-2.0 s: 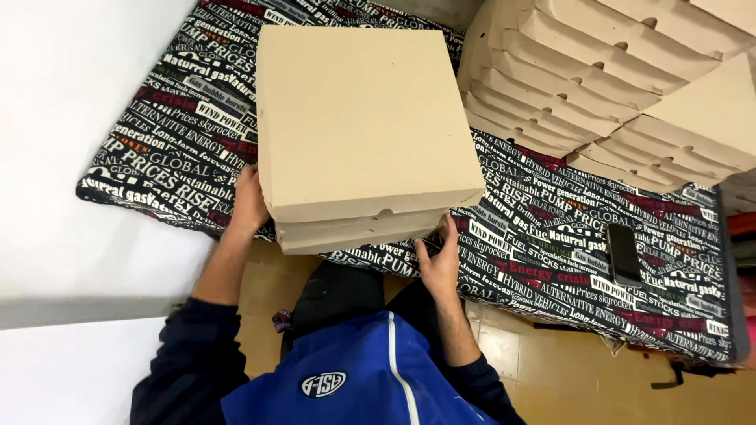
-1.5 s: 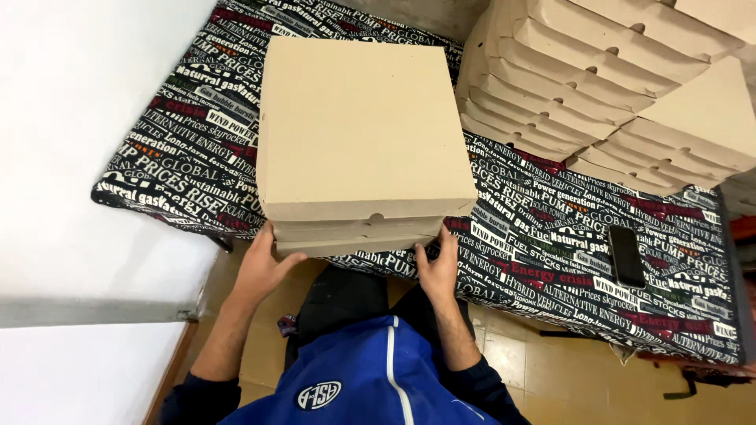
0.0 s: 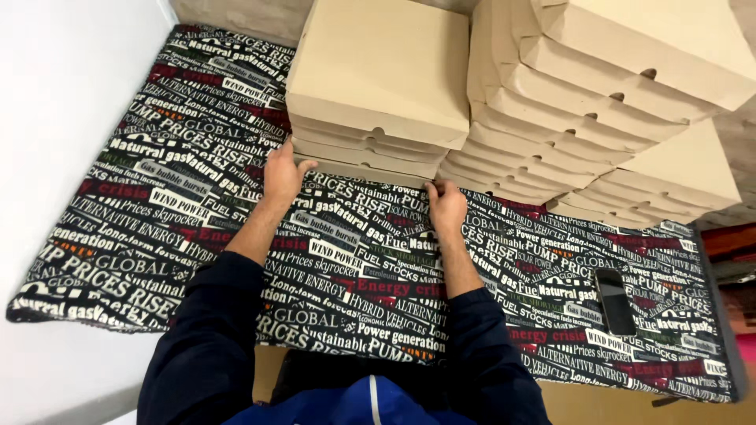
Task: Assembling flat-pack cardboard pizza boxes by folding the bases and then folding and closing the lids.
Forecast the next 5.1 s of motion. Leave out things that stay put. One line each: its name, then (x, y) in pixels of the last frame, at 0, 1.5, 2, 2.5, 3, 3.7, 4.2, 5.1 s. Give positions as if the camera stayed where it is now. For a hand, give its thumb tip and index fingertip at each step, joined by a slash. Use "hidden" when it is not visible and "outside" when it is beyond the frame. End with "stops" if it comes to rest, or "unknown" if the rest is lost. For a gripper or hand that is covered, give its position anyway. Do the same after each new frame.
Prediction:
stack of cardboard pizza boxes: (372, 124) (385, 192) stops
cardboard pizza box lid: (380, 61) (372, 120) (362, 198) (363, 159) (375, 274) (412, 313) (444, 312) (463, 326)
left hand: (317, 161)/(291, 137) (306, 166)/(271, 133) (259, 239)/(264, 233) (288, 210)/(276, 207) (284, 327)/(264, 306) (340, 393)/(319, 350) (379, 383)/(356, 344) (356, 371)/(381, 343)
right hand: (429, 183)/(436, 184) (440, 199)/(461, 179) (453, 261)/(449, 248) (427, 227)/(432, 225) (456, 344)/(457, 321) (496, 387)/(492, 369) (530, 400)/(514, 385) (536, 411)/(510, 378)

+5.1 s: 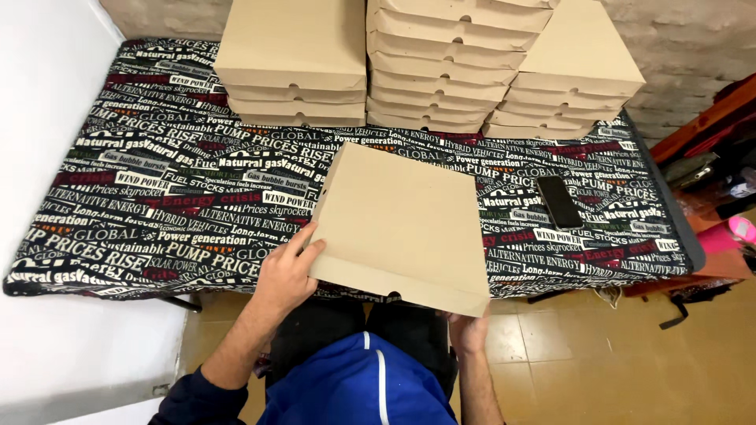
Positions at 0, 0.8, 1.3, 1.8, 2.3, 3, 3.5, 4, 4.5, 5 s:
cardboard pizza box lid: (402, 227) (349, 126) (263, 130) (327, 182) (290, 182) (289, 191) (287, 185) hidden hidden hidden
cardboard pizza box base: hidden (391, 249) (483, 282) (455, 216) (362, 219) (360, 207) (360, 209) (354, 210) (358, 214) (399, 233)
left hand: (305, 275)/(320, 243) (227, 194)/(232, 188) (199, 193)/(211, 193) (278, 231)/(281, 239) (255, 276)/(265, 257) (285, 250)/(281, 238) (276, 252)/(272, 239) (253, 257)/(249, 250) (307, 280)/(300, 262) (329, 277)/(318, 252)
right hand: (488, 296)/(464, 277) (453, 307)/(469, 277) (559, 340)/(568, 306) (523, 304)/(536, 267) (448, 279)/(450, 258) (404, 272)/(409, 252) (396, 296)/(400, 286) (442, 282)/(441, 265) (440, 254)/(430, 248) (418, 317)/(427, 305)

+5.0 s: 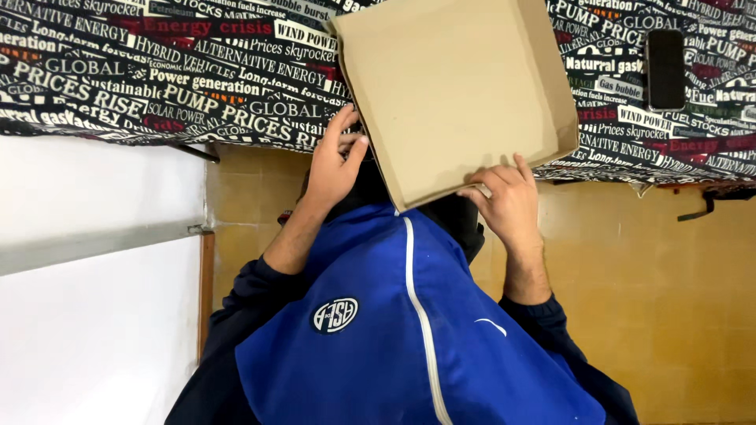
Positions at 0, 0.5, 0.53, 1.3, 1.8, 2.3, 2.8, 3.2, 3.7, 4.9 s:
cardboard pizza box base: (455, 89) (433, 83) (431, 83) (406, 78) (467, 85) (447, 91) (449, 97) (453, 115) (414, 114) (116, 64)
left hand: (363, 139)/(350, 107) (356, 155)/(326, 133) (354, 151)/(323, 130) (336, 135)/(319, 126) (375, 155)/(374, 128) (350, 144)/(344, 127) (353, 161)/(359, 144) (382, 123)/(386, 129) (366, 139)/(369, 136) (103, 89)/(101, 84)
right hand: (458, 193)/(471, 182) (400, 166)/(407, 156) (397, 168)/(404, 156) (468, 163)/(462, 157) (416, 173)/(425, 165) (387, 166)/(396, 146) (416, 183)/(413, 175) (453, 205)/(452, 205) (473, 181)/(472, 168) (430, 160)/(442, 138)

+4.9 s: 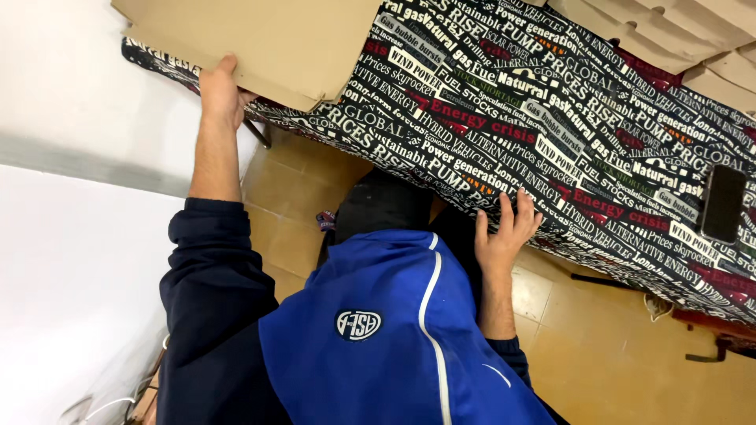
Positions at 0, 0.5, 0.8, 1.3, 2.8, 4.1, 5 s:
cardboard pizza box base: (260, 41) (258, 43) (258, 43) (258, 43) (258, 37) outside outside
left hand: (231, 56)/(229, 52) (230, 79)/(185, 66) (287, 86)/(264, 63) (331, 111)/(319, 82) (340, 74)/(348, 69) outside outside
right hand: (483, 211)/(501, 195) (483, 210)/(500, 194) (483, 211)/(500, 196) (483, 211)/(501, 196) (487, 207)/(504, 196) (533, 107)/(538, 90) (531, 51)/(543, 34)

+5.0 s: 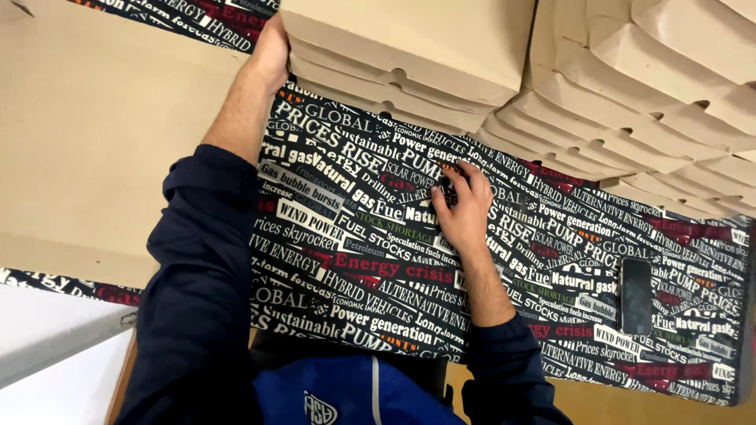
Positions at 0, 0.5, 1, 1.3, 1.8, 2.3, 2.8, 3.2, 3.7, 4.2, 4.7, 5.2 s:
cardboard pizza box base: (106, 142) (106, 142) (106, 142) (106, 142) (106, 142) (106, 142) (82, 226) (56, 326) outside stops
cardboard pizza box lid: (408, 35) (425, 30) (448, 23) (423, 44) (386, 271) (421, 357) (423, 323) (422, 319) (419, 322) (412, 326) (498, 298) (571, 330)
cardboard pizza box base: hidden hidden hidden hidden hidden hidden hidden hidden hidden hidden (385, 314) (242, 292)
right hand: (435, 190)/(444, 172) (438, 187)/(445, 173) (444, 185)/(449, 172) (462, 205)/(468, 189) (481, 346)/(482, 308) outside/(494, 424) outside/(465, 407) outside/(467, 409) outside/(465, 413) outside/(465, 412) outside/(514, 414) outside

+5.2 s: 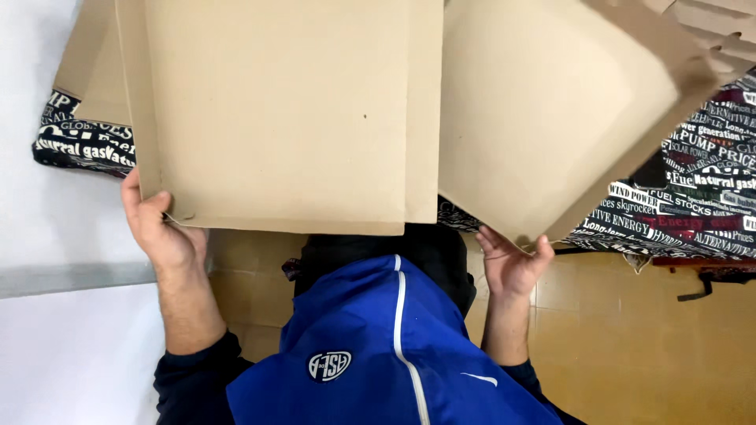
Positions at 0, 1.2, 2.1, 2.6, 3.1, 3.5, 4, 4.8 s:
cardboard pizza box base: (281, 112) (415, 134) (434, 146) (434, 149) (432, 148) (433, 161) (469, 172) (467, 170)
left hand: (165, 196)/(149, 170) (315, 166)/(309, 148) (355, 186)/(343, 166) (339, 203)/(326, 187) (331, 200)/(328, 185) (370, 202)/(369, 193) (379, 182)/(370, 168) (377, 191)/(381, 178)
right hand: (543, 237)/(517, 232) (508, 235)/(474, 226) (496, 236)/(496, 225) (496, 234)/(494, 225) (502, 232)/(492, 229) (563, 220)/(541, 207) (515, 250)/(547, 231) (599, 232)/(564, 187)

